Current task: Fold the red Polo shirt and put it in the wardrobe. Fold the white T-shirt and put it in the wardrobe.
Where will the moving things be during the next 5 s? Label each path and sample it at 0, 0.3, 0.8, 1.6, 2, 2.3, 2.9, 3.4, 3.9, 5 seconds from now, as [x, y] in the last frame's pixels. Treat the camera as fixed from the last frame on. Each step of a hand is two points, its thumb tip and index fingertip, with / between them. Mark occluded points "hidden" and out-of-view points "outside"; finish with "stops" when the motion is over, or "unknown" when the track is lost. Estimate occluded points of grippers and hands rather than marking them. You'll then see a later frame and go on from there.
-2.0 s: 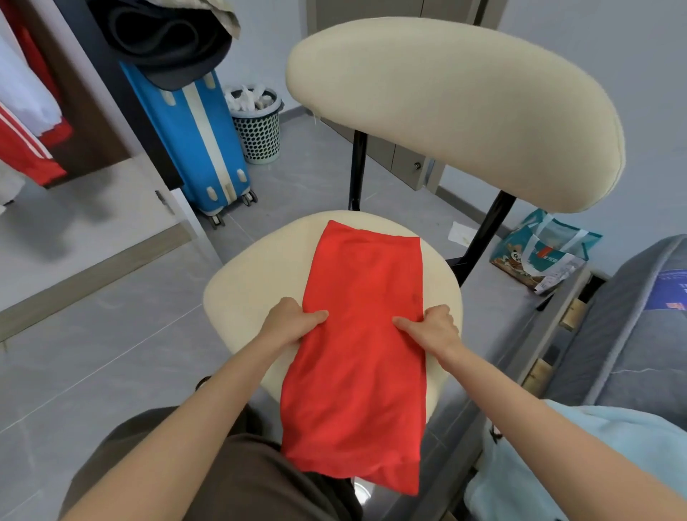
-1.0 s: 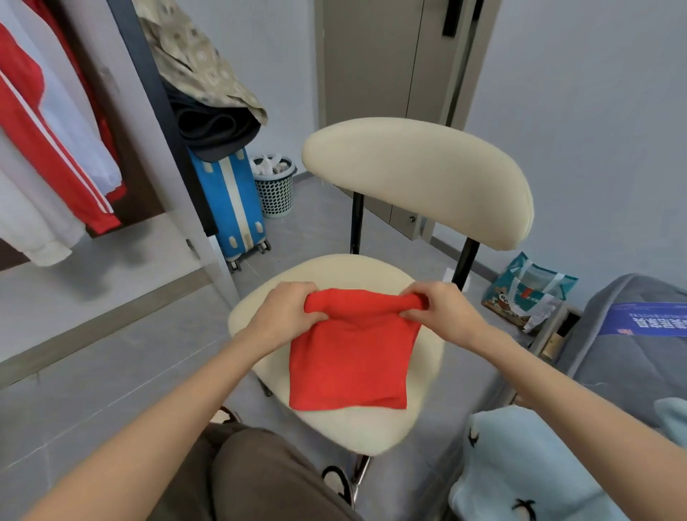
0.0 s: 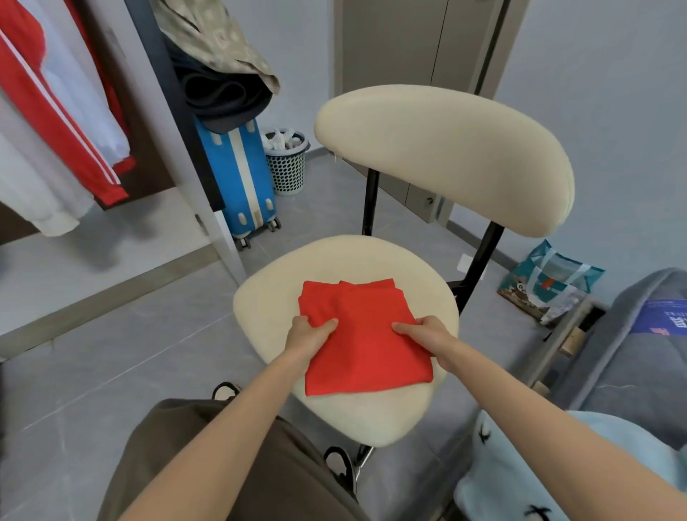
red polo shirt: [363, 338] [362, 336] [334, 317] outside hidden hidden hidden hidden outside hidden
left hand: [336, 317]/[309, 318] [335, 311]/[291, 307] [303, 291]/[295, 295] outside unknown
right hand: [391, 324]/[397, 331] [387, 310]/[412, 316] [354, 285]/[362, 291] outside unknown

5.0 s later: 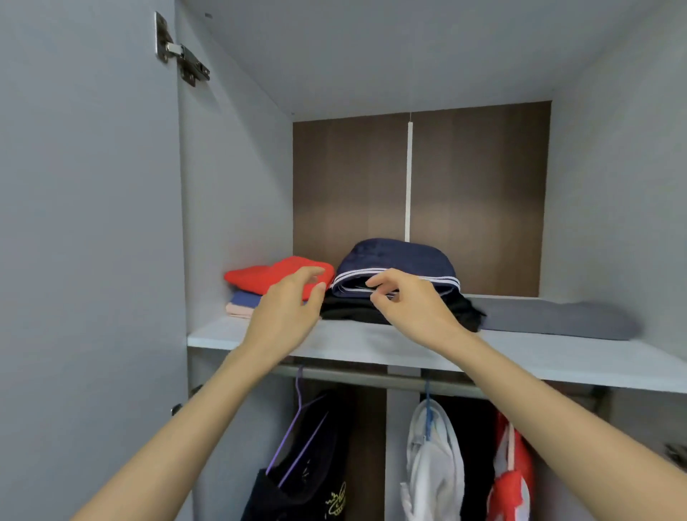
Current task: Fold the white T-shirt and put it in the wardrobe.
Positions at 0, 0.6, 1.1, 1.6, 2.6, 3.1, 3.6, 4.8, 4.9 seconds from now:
left hand: [320, 281]/[324, 266] outside unknown
right hand: [374, 291]/[364, 280] outside unknown

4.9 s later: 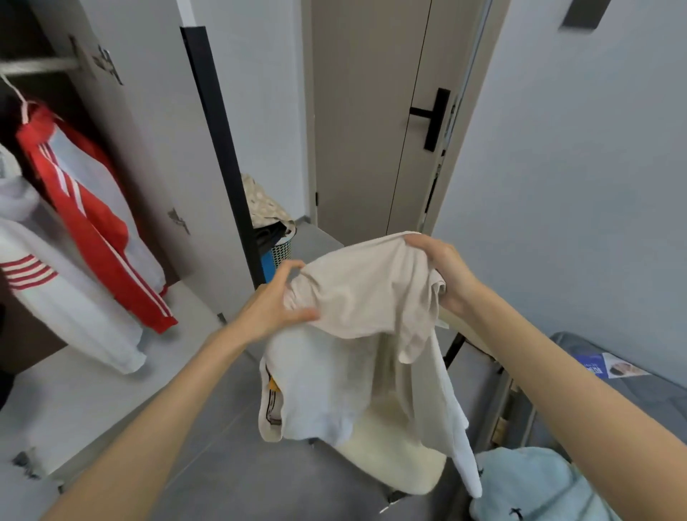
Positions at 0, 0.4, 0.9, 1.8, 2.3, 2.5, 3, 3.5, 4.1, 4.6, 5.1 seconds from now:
white T-shirt: [363, 338] [354, 368] [315, 356] [346, 360] [368, 365] [365, 365] [353, 387] [375, 473] [407, 397] [390, 374] [379, 390]
left hand: [322, 308]/[308, 272] [306, 315]/[293, 323] [341, 289]/[328, 284] [350, 307]/[341, 302] [298, 327]/[308, 327] [315, 318]/[309, 316] [281, 275]/[283, 275] [308, 294]/[306, 295] [350, 327]/[347, 333] [352, 309]/[352, 307] [401, 399]/[398, 395]
right hand: [403, 238]/[392, 246] [415, 290]/[426, 292] [361, 279]/[358, 294] [380, 253]/[380, 270] [446, 248]/[437, 258] [466, 256]/[464, 271] [488, 291]/[483, 315] [519, 340]/[516, 368] [477, 352]/[481, 372] [441, 331]/[439, 342] [430, 382]/[423, 381]

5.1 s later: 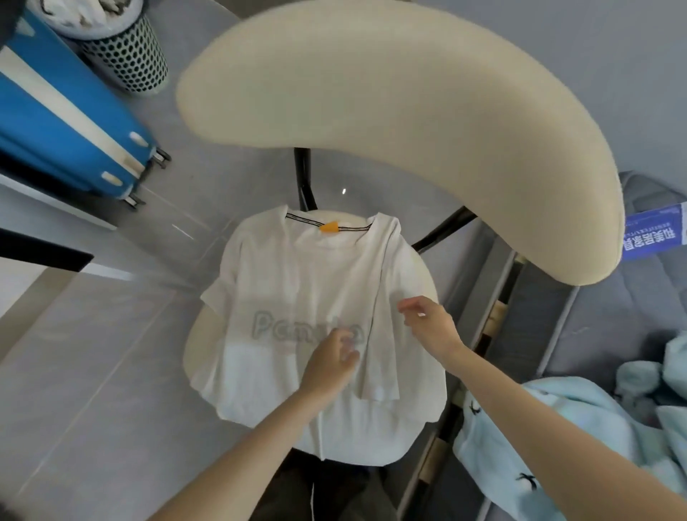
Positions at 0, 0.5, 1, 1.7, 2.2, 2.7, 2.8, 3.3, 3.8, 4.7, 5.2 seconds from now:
white T-shirt: [319, 333] [316, 332] [320, 338] [315, 331] [316, 330] [327, 337] [326, 336] [323, 338] [325, 337] [334, 341] [287, 334]
left hand: [358, 349]/[355, 335] [387, 378]/[368, 370] [312, 253]/[308, 251] [335, 311]/[321, 330] [334, 335]/[325, 335] [342, 352]/[342, 356] [339, 358]/[337, 366] [333, 346]/[322, 340] [341, 307]/[333, 314] [232, 300]/[210, 304] [118, 246]/[124, 246]
right hand: [410, 308]/[398, 304] [381, 309]/[393, 319] [384, 244]/[377, 253] [395, 282]/[402, 282] [415, 312]/[418, 314] [444, 425]/[441, 397] [433, 450]/[434, 426] [425, 398]/[423, 393] [423, 297]/[422, 285] [285, 271]/[277, 252] [255, 269]/[244, 255]

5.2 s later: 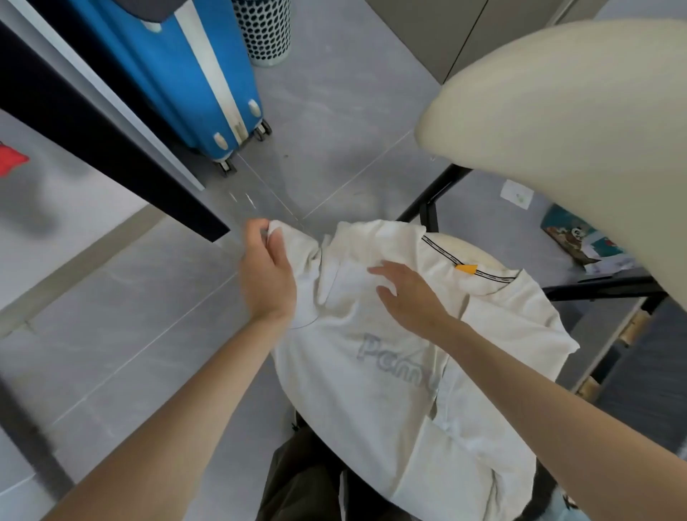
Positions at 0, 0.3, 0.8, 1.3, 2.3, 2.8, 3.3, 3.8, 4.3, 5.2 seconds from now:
white T-shirt: [413, 371] [412, 373] [418, 385] [409, 386] [422, 379] [424, 371] [424, 371] [426, 377] [428, 375] [442, 408]
left hand: [270, 228]/[272, 228] [244, 268]/[245, 271] [353, 372]/[358, 364] [346, 389]/[352, 390] [379, 362]/[371, 353] [403, 281]/[417, 216] [406, 283]/[398, 254] [397, 266]/[407, 260] [401, 258]/[405, 258] [328, 387]/[381, 372]
right hand: [381, 284]/[369, 263] [408, 287]/[393, 274] [357, 268]/[347, 269] [309, 293]/[312, 289] [461, 316]/[459, 316] [497, 330]/[540, 284] [499, 330]/[531, 293] [498, 329]/[531, 296] [513, 322]/[531, 309] [533, 455]/[530, 431]

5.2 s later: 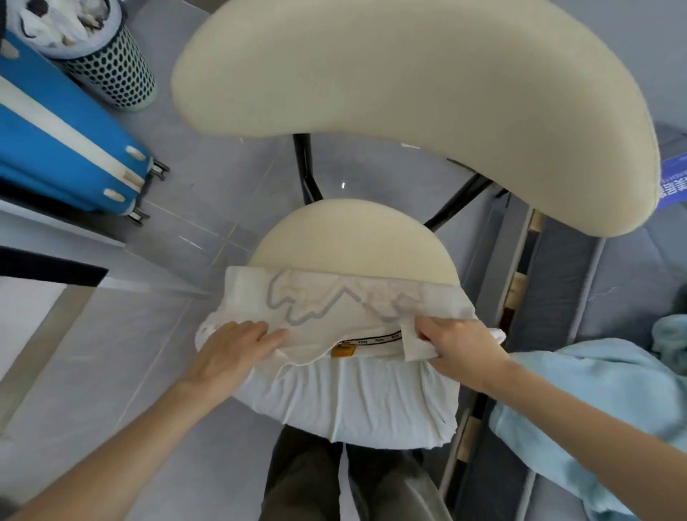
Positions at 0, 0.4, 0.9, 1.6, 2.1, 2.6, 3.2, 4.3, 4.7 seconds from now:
white T-shirt: [346, 349] [340, 361] [343, 358] [340, 320] [346, 359] [336, 385] [339, 380] [335, 351] [332, 359]
left hand: [242, 373]/[281, 341] [284, 355]/[257, 377] [285, 314]/[294, 274] [226, 224]/[255, 196] [200, 362]/[238, 323] [203, 470]/[259, 410] [332, 350]/[347, 324] [294, 345]/[287, 343] [288, 340]/[285, 336]
right hand: [435, 356]/[424, 337] [408, 403]/[388, 403] [408, 324]/[405, 305] [452, 230]/[442, 226] [456, 348]/[436, 340] [446, 445]/[428, 412] [378, 430]/[394, 442] [368, 340]/[403, 336] [373, 351]/[377, 343]

